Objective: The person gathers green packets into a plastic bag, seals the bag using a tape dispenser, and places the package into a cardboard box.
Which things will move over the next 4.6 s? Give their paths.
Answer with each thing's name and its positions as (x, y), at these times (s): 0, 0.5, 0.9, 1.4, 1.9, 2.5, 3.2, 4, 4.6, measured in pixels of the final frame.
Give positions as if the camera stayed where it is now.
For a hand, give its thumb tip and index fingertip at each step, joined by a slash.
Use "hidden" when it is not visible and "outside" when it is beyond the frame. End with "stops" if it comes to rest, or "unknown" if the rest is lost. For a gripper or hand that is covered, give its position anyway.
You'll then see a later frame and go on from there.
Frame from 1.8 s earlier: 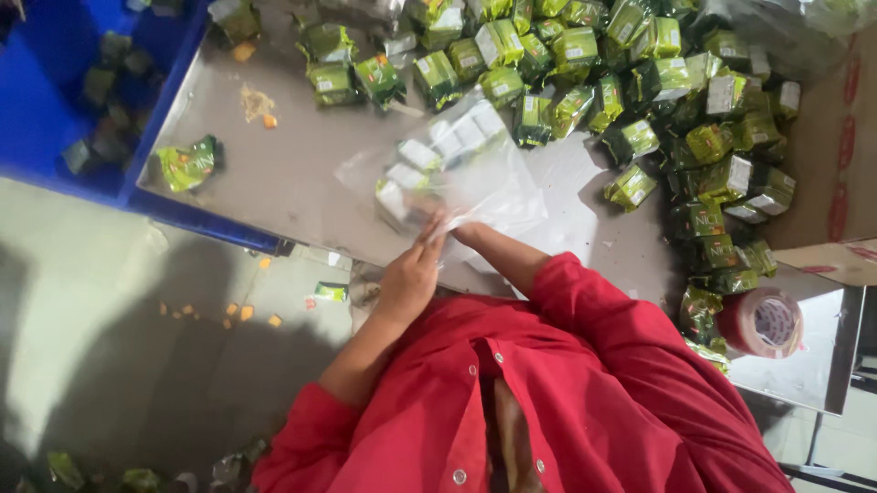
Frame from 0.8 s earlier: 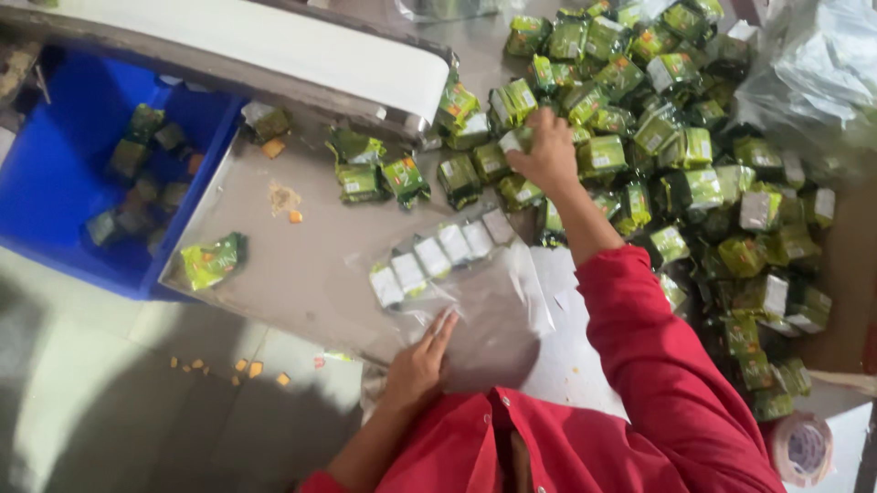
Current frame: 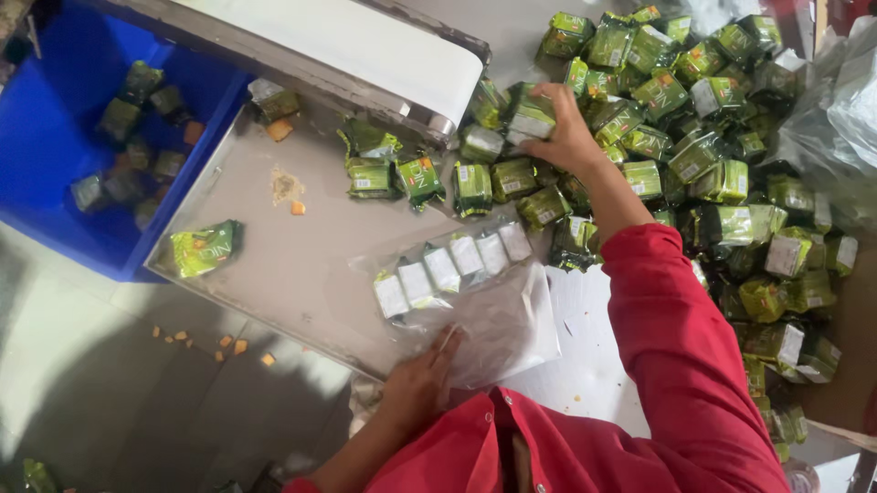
clear plastic bag of green packets: (463, 294) (465, 299) (462, 293) (481, 290) (469, 286) (461, 285) (460, 279) (459, 296) (478, 293)
bunch of green packets: (530, 116) (503, 117) (585, 261) (523, 321) (533, 294) stops
bunch of green packets: hidden hidden hidden hidden (584, 253) (585, 231) (599, 259) (597, 372) (485, 373)
left hand: (444, 376)/(457, 335) (440, 376)/(454, 333) (435, 352)/(445, 305) (446, 388)/(477, 349) (453, 372)/(480, 343) (454, 373)/(476, 341) (451, 370)/(473, 340) (462, 357)/(476, 314) (468, 379)/(501, 348)
right hand: (523, 147)/(533, 92) (491, 153)/(521, 86) (583, 275)/(560, 224) (510, 302)/(502, 288) (541, 327)/(537, 310) (560, 238)/(595, 222) (580, 272)/(606, 213) (646, 338)/(587, 291) (472, 350)/(485, 301)

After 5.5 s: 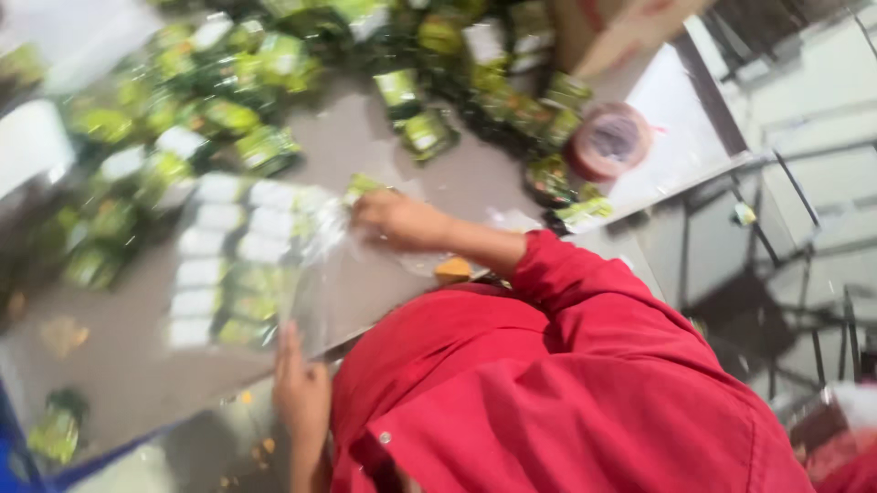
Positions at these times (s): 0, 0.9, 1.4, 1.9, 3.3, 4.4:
clear plastic bag of green packets: (247, 267) (249, 271) (248, 255) (213, 313) outside outside
small strip of tape: hidden (603, 137) (466, 176) (306, 239) hidden hidden
open cardboard box: (617, 27) (617, 27) (617, 27) (617, 27) (617, 27) outside
left hand: (309, 367)/(290, 325) (284, 364)/(267, 322) (294, 328)/(258, 285) (283, 324)/(252, 276) (305, 344)/(285, 332) (588, 140)/(611, 105)
right hand: (365, 244)/(355, 233) (621, 141)/(623, 136) (481, 169)/(481, 161) (326, 236)/(295, 236) outside (616, 137)/(638, 122)

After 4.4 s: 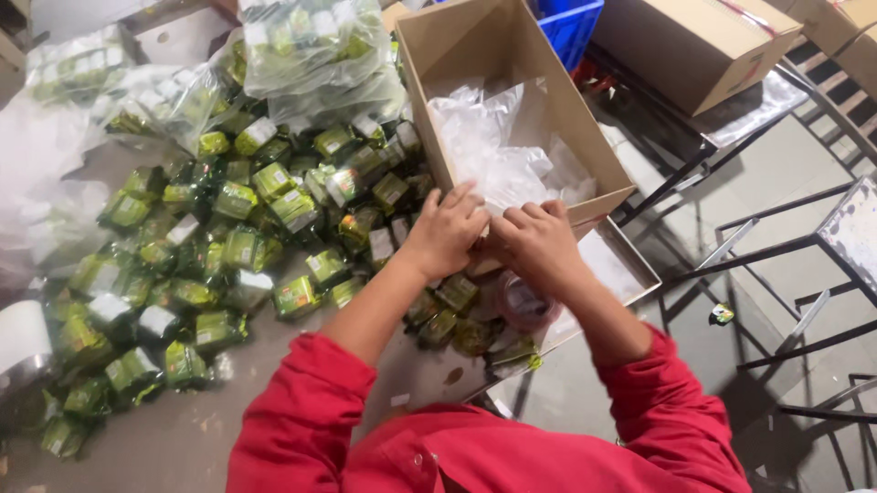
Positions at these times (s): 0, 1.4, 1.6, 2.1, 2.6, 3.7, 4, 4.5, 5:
open cardboard box: (510, 120) (416, 265) stops
clear plastic bag: (486, 151) (280, 322) (246, 392) (263, 416) (233, 448) (258, 414) (271, 419) (258, 400) (262, 421)
crumpled clear plastic bag: (493, 164) (385, 301) (383, 286) (327, 293) stops
left hand: (479, 246)/(485, 219) (208, 368)/(226, 359) (192, 424)/(217, 433) (224, 436)/(224, 422) (200, 433)/(155, 398) (195, 419)/(186, 431) (108, 468)/(99, 475) (225, 466)/(203, 471) (178, 484)/outside
right hand: (494, 242)/(506, 229) (337, 259)/(320, 257) (352, 243)/(349, 241) (271, 354)/(269, 325) (200, 415)/(200, 409) (275, 397)/(251, 379) (296, 350)/(280, 345) (295, 339)/(276, 332) (293, 343)/(279, 335)

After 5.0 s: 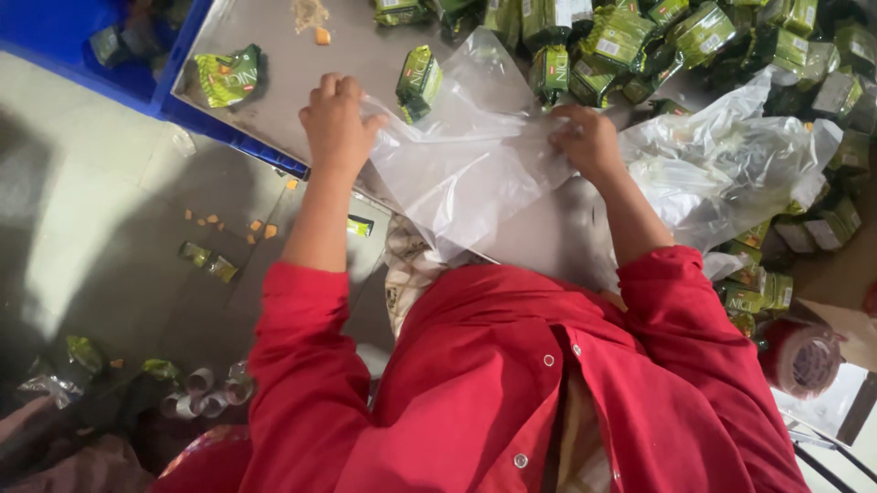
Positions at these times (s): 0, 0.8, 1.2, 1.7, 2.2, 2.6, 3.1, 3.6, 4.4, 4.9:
clear plastic bag: (466, 157) (464, 174) (479, 176) (471, 177) (481, 177) (455, 172) (501, 179) (524, 179) (526, 190) (519, 193)
crumpled clear plastic bag: (726, 167) (726, 167) (726, 167) (750, 163) (722, 146) (396, 40) (349, 58) stops
bunch of green packets: hidden hidden hidden hidden hidden hidden (543, 30) (574, 61) (558, 81) (544, 70)
left hand: (382, 120)/(359, 96) (371, 214)/(403, 162) (466, 248)/(487, 230) (505, 224)/(486, 211) (497, 217)/(503, 213) (532, 227)/(533, 195) (531, 217)/(527, 213) (515, 205)/(523, 197) (523, 215)/(522, 198) (520, 219)/(522, 208)
right hand: (553, 138)/(553, 115) (513, 107)/(523, 100) (549, 221)/(559, 204) (635, 220)/(658, 166) (709, 153)/(719, 113) (379, 127)/(367, 114) (533, 22)/outside (562, 92)/(582, 34) (578, 25)/outside (532, 124)/(538, 47)

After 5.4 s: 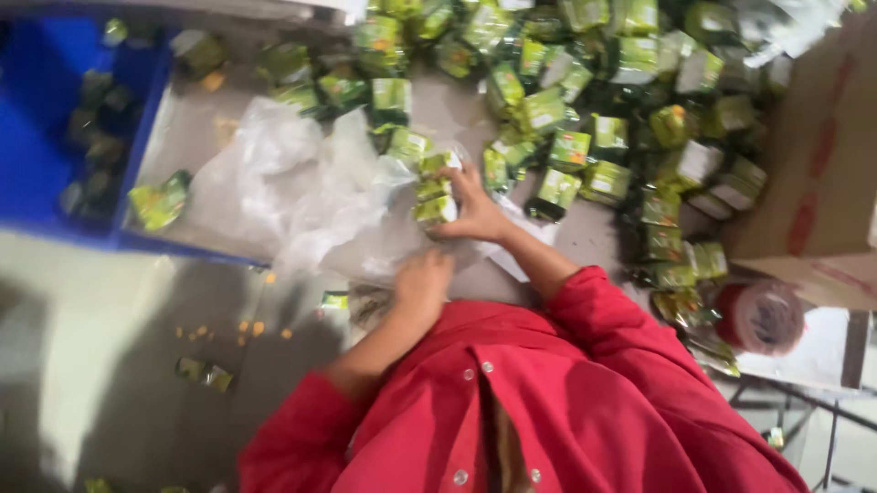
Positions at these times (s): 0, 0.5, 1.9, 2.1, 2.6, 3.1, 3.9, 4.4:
clear plastic bag: (425, 233) (433, 220) (424, 214) (416, 210) (464, 177) (458, 199) (460, 224) (463, 222)
bunch of green packets: (437, 188) (458, 189) (463, 170) (461, 171) (443, 241) (475, 165) stops
bunch of green packets: hidden hidden hidden hidden hidden hidden (687, 60) (663, 14)
left hand: (443, 269)/(440, 266) (412, 263)/(420, 253) (387, 235)/(380, 223) (399, 273)/(400, 272) (438, 242)/(437, 221) (460, 297)/(481, 245) (438, 288)/(455, 252) (444, 287)/(457, 250)
right hand: (435, 232)/(433, 178) (455, 232)/(457, 175) (454, 217)/(458, 162) (453, 217)/(458, 161) (453, 274)/(449, 222) (442, 175)/(462, 129) (665, 76)/(706, 52) (633, 51)/outside

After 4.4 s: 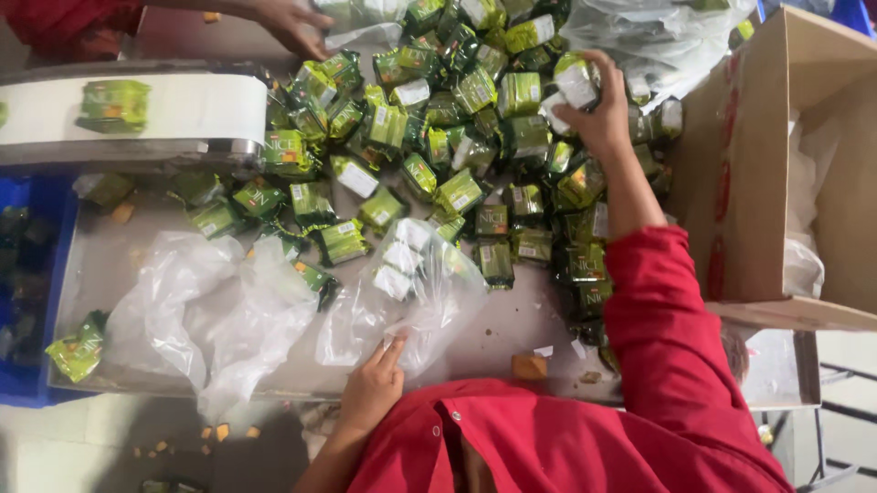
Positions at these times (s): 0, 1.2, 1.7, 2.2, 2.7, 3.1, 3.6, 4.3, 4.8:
clear plastic bag: (407, 299) (385, 297) (421, 277) (422, 293) (422, 307) (428, 302) (427, 302) stops
bunch of green packets: (571, 93) (421, 330) (396, 289) (356, 313) stops
bunch of green packets: hidden hidden hidden (398, 201) (395, 203) (398, 176) (421, 174) (396, 177) (401, 184)
left hand: (393, 368)/(402, 330) (376, 366)/(379, 326) (401, 377)/(407, 340) (390, 374)/(400, 327) (398, 385)/(406, 337) (398, 379)/(406, 332) (399, 372)/(402, 332) (398, 364)/(403, 325) (401, 359)/(403, 341)
right hand: (556, 117)/(585, 64) (423, 299)/(404, 299) (401, 296)/(409, 261) (420, 315)/(411, 311) (403, 228)/(375, 196) (378, 191)/(395, 146) (418, 202)/(400, 167) (402, 206)/(377, 158) (368, 254)/(352, 219)

